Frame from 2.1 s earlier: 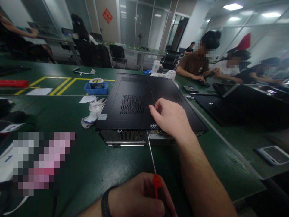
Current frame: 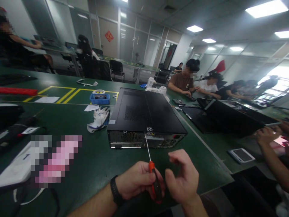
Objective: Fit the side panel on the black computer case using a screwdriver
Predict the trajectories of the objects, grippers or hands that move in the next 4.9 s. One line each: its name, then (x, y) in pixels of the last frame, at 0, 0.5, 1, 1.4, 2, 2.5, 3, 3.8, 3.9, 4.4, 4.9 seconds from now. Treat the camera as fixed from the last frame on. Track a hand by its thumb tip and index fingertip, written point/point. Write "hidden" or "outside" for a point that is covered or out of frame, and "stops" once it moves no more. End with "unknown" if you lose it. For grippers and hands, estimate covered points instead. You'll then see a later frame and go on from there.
orange and black screwdriver: (151, 165) (152, 167) (156, 166) (157, 165) (158, 165) (158, 165) (170, 172) stops
black computer case: (144, 118) (144, 118) (144, 118) (146, 119) (146, 120) (147, 120) (155, 124) (156, 125) stops
left hand: (154, 177)/(162, 181) (156, 175)/(157, 177) (147, 149)/(144, 149) (126, 124)/(121, 117) (123, 124)/(120, 119) (123, 124)/(120, 119) (136, 134)/(130, 126) (145, 126)/(144, 119) stops
right hand: (165, 164)/(168, 155) (151, 185)/(153, 174) (158, 183)/(159, 172) (162, 180)/(160, 170) (162, 180)/(161, 171) (160, 180)/(158, 171) (172, 187)/(169, 178) (175, 188)/(171, 177) (176, 187)/(172, 176) (177, 182)/(173, 176) (177, 182)/(173, 179)

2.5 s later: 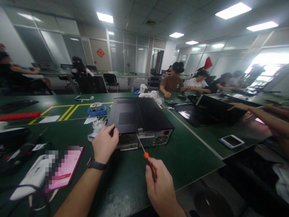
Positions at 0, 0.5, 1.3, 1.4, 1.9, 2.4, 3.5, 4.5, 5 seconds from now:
orange and black screwdriver: (146, 156) (156, 159) stops
black computer case: (137, 122) (143, 124) stops
left hand: (116, 128)/(114, 125) (128, 134)/(123, 129) (137, 128)/(136, 121) stops
right hand: (149, 167)/(146, 160) (158, 170)/(155, 163) (161, 171)/(158, 163) (162, 170)/(159, 162) (162, 166)/(160, 163) (162, 166)/(160, 165) (162, 164)/(160, 160) (160, 166)/(161, 163) (160, 166)/(161, 161)

